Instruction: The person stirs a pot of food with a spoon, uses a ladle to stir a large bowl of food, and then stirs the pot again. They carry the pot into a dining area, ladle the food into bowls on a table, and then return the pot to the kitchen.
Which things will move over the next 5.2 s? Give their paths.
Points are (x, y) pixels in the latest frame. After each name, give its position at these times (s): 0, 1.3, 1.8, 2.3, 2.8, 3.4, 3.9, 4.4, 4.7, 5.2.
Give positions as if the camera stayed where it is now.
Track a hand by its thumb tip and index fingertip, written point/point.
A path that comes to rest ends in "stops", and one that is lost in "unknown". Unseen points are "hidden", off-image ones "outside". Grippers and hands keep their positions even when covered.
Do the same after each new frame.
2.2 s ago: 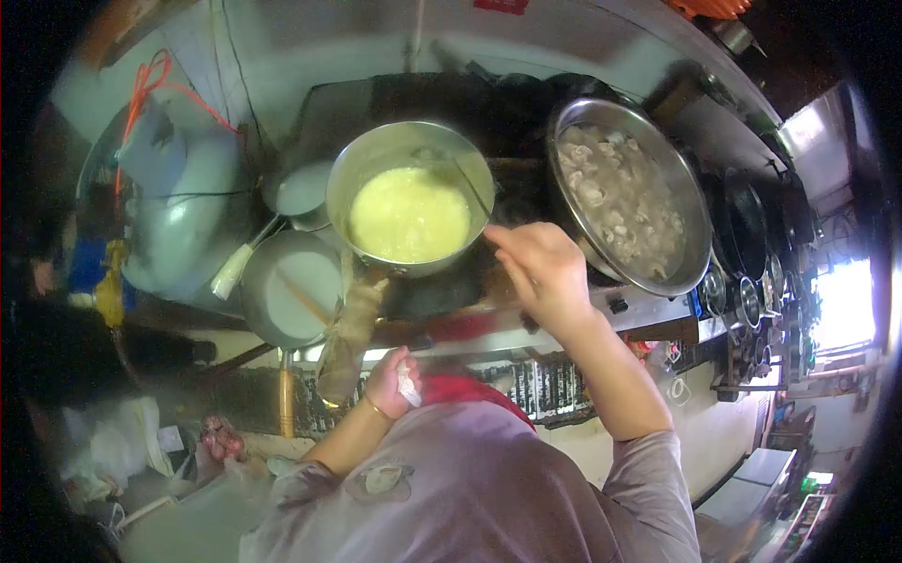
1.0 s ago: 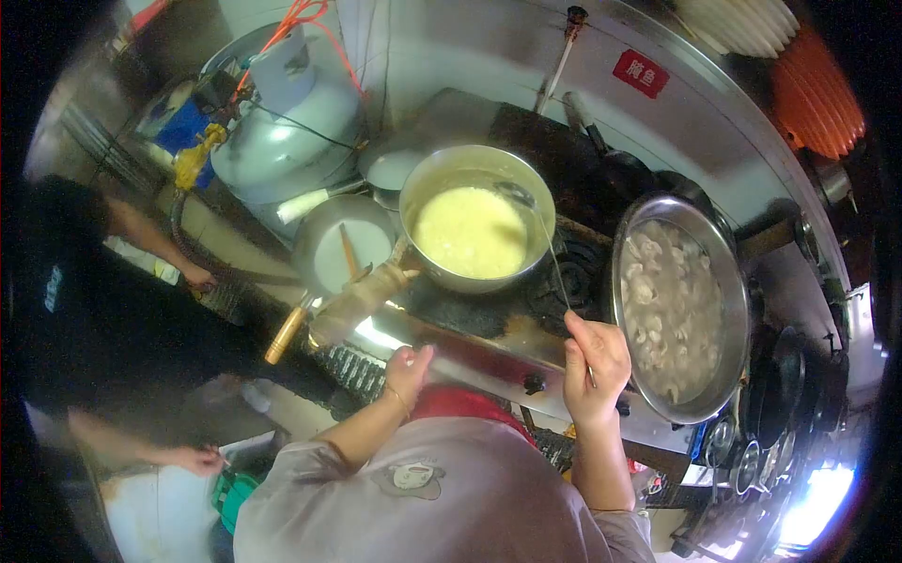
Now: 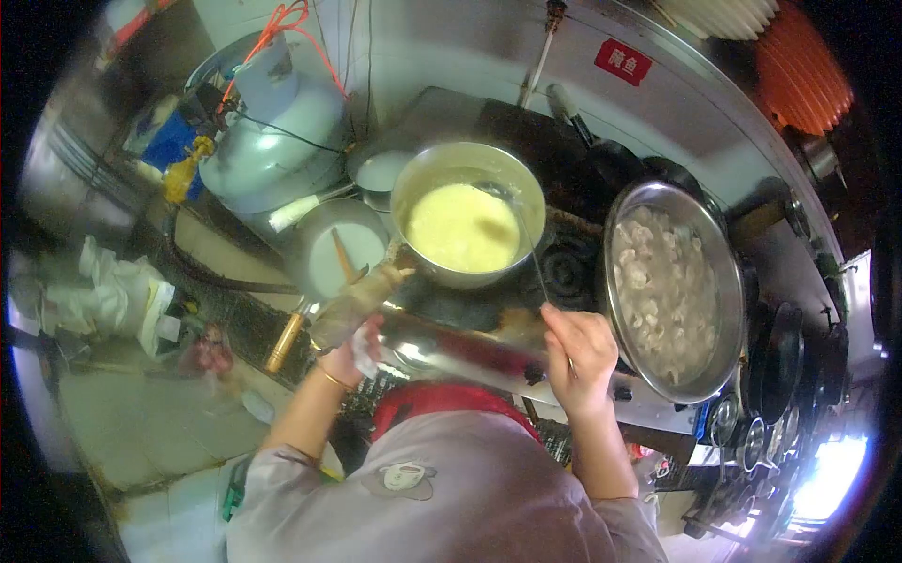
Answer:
metal saucepan with wrapped handle: (468, 215) (553, 545) outside outside hidden hidden hidden hidden hidden hidden
long metal ladle: (528, 239) outside outside hidden hidden hidden hidden hidden hidden hidden
left hand: (339, 304)/(374, 320) outside outside outside unknown
right hand: (547, 334)/(548, 309) outside outside unknown

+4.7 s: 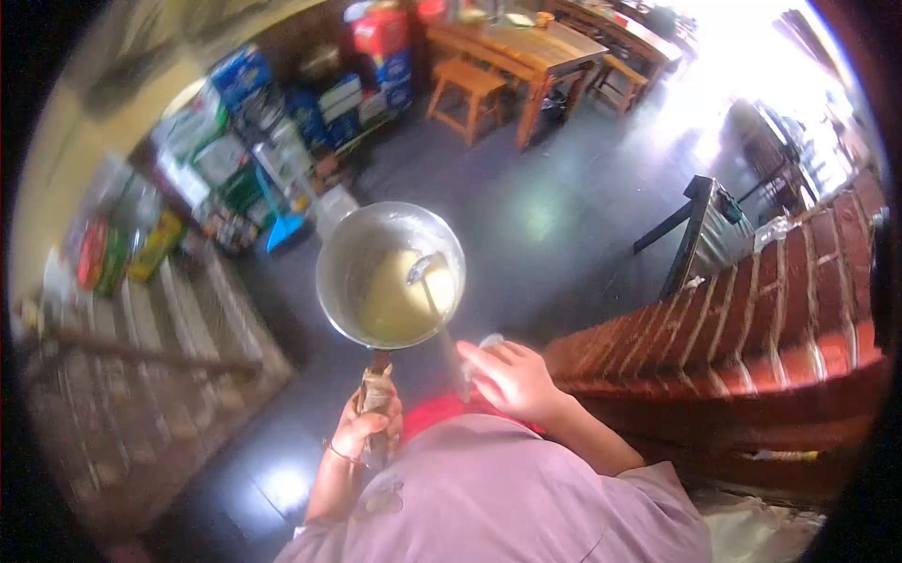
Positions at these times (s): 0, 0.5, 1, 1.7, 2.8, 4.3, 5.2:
metal saucepan with wrapped handle: (390, 274) (364, 66) (337, 25) outside outside outside (466, 9)
long metal ladle: (437, 312) (389, 85) (353, 34) outside outside (437, 1) (460, 8)
small yellow bowl: hidden outside outside outside outside hidden (513, 24)
large yellow bowl with dark rim: hidden (469, 14) (469, 14) (469, 14) (469, 14) outside (525, 9)
left hand: (386, 421)/(389, 390) (366, 115)/(364, 117) (335, 46)/(338, 50) outside outside outside/(426, 4) (433, 10)/(440, 14)
right hand: (480, 379)/(466, 348) outside outside (388, 4)/(386, 2) outside/(477, 1) (502, 7)/(502, 10) (531, 19)/(532, 21)

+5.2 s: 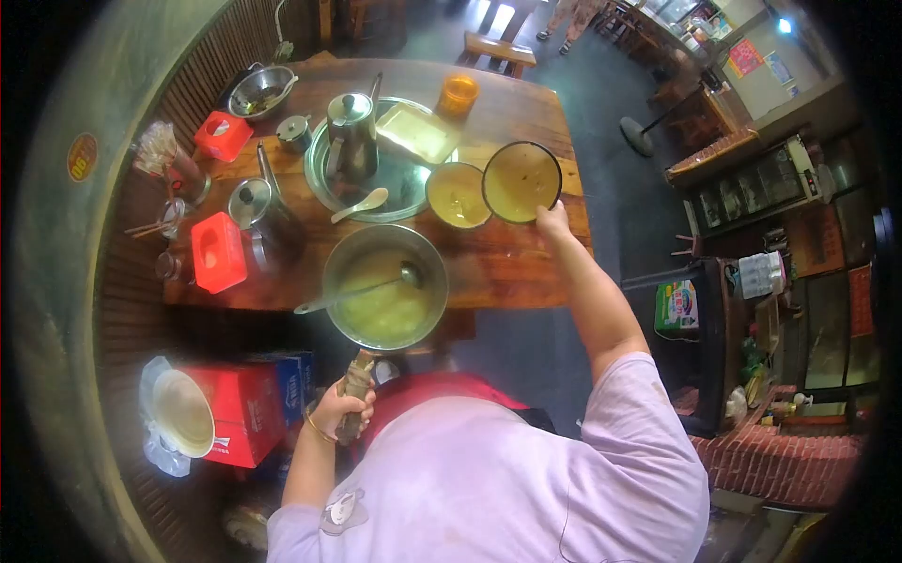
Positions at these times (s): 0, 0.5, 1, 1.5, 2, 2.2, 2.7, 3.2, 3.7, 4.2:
metal saucepan with wrapped handle: (385, 287) (386, 286) (389, 286) (433, 294) (500, 300) (511, 291) (518, 291) (519, 283) stops
long metal ladle: (359, 290) (359, 290) (358, 291) (406, 305) (482, 322) (498, 313) (494, 313) (515, 310) (520, 313) (552, 284)
large yellow bowl with dark rim: (521, 183) (504, 172) (541, 190) (577, 227) (544, 201) (555, 199) stops
left hand: (363, 406)/(370, 382) (364, 405)/(372, 380) (371, 394)/(378, 375) (442, 391)/(440, 370) (521, 383)/(506, 366) (524, 398)/(515, 376) (516, 394)/(511, 373) (509, 383)/(508, 366) (515, 374)/(526, 366) (516, 373)/(524, 366)
right hand: (535, 200)/(533, 198) (532, 197)/(541, 178) (555, 218)/(561, 216) (585, 241)/(579, 244) (554, 212)/(549, 218) (582, 228)/(576, 237) (567, 293)/(560, 280) (499, 361)/(485, 349) (552, 303)/(551, 296) (521, 326)/(524, 324)

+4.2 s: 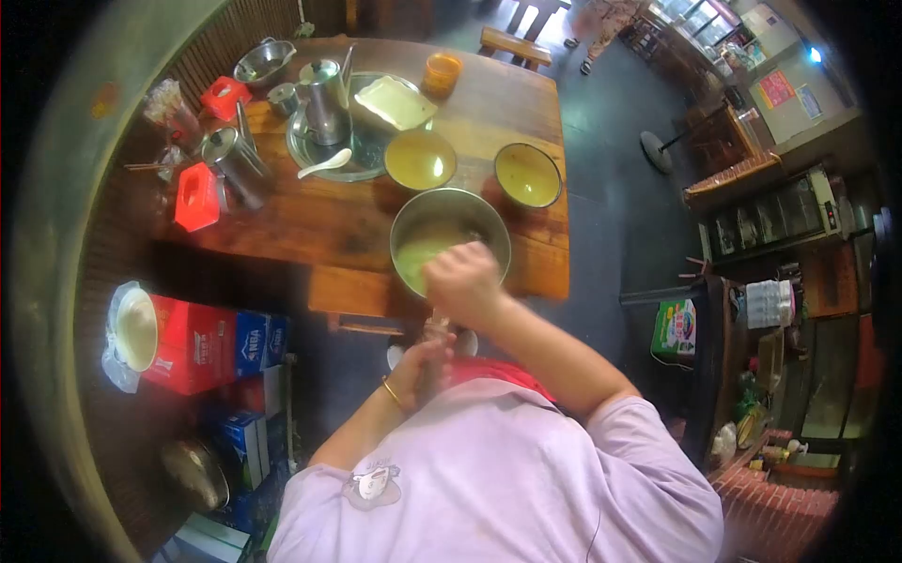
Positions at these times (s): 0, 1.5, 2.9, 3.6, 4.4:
metal saucepan with wrapped handle: (450, 242) (532, 168) (524, 118) (517, 125) (517, 124)
long metal ladle: (474, 239) (569, 171) (541, 166) (549, 152) (555, 156)
left hand: (435, 341)/(450, 339) (571, 300)/(553, 282) (527, 232)/(520, 213) (519, 229)/(512, 213) (518, 230)/(513, 213)
right hand: (433, 281)/(436, 279) (599, 214)/(593, 200) (574, 194)/(563, 180) (568, 182)/(561, 168) (564, 179)/(560, 165)

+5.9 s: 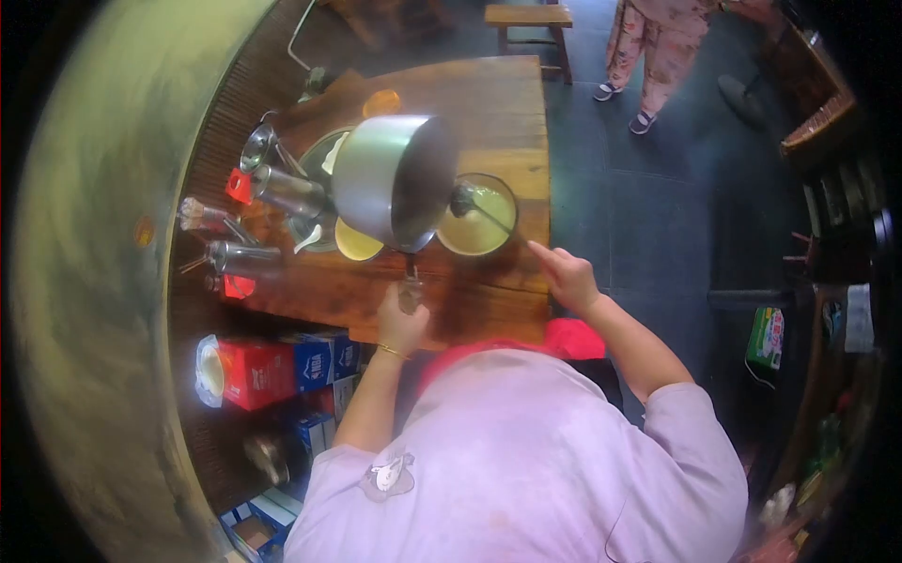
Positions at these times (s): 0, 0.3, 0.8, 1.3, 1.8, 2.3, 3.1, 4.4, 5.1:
metal saucepan with wrapped handle: (395, 183) (397, 177) (401, 177) (403, 181) (408, 184) (407, 179) (410, 180) (392, 177) (373, 177)
long metal ladle: (493, 221) (450, 206) (432, 197) (469, 205) (470, 202) (487, 230) (494, 223) (493, 222) (509, 222)
left hand: (418, 303)/(412, 291) (425, 302)/(418, 292) (426, 307)/(421, 293) (429, 311)/(423, 297) (433, 314)/(427, 297) (425, 294)/(415, 282) (431, 303)/(423, 293) (414, 298)/(408, 283) (411, 293)/(403, 276)
right hand: (542, 266)/(532, 244) (483, 244)/(475, 220) (465, 231)/(452, 204) (503, 239)/(489, 214) (491, 230)/(483, 208) (525, 264)/(513, 244) (536, 266)/(526, 242) (540, 271)/(530, 249) (553, 267)/(545, 247)

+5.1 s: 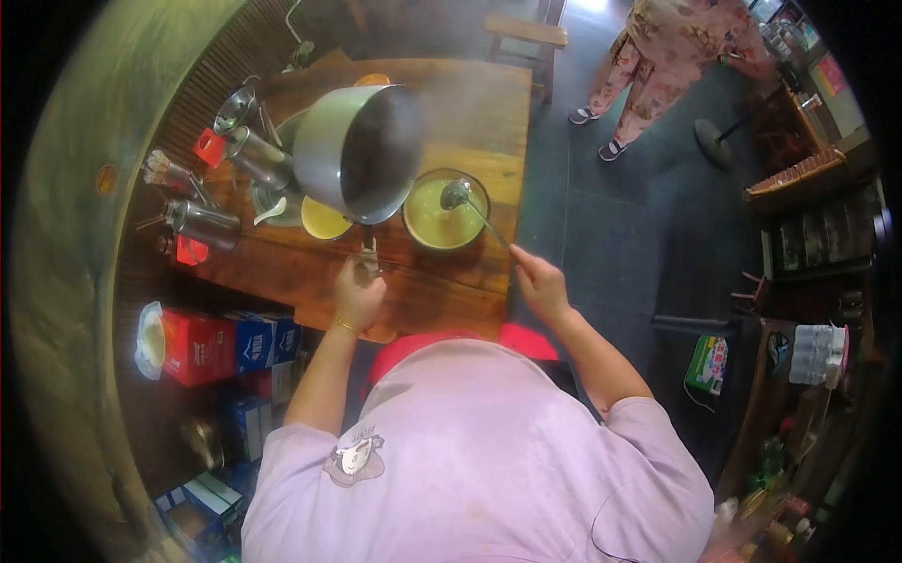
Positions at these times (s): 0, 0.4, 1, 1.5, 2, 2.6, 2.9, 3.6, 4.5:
metal saucepan with wrapped handle: (359, 153) (312, 212) (344, 330) (435, 335) (415, 438) (530, 559) outside outside outside
long metal ladle: (483, 220) (481, 237) (469, 222) (488, 345) (437, 496) outside outside outside outside
left hand: (378, 276)/(372, 258) (313, 362)/(324, 325) (404, 456)/(396, 427) (417, 469)/(425, 440) (377, 510)/(386, 495) outside outside outside outside
right hand: (520, 268)/(515, 248) (519, 274)/(510, 258) (512, 289)/(500, 264) (542, 388)/(537, 366) (440, 531)/(463, 508) outside outside outside outside

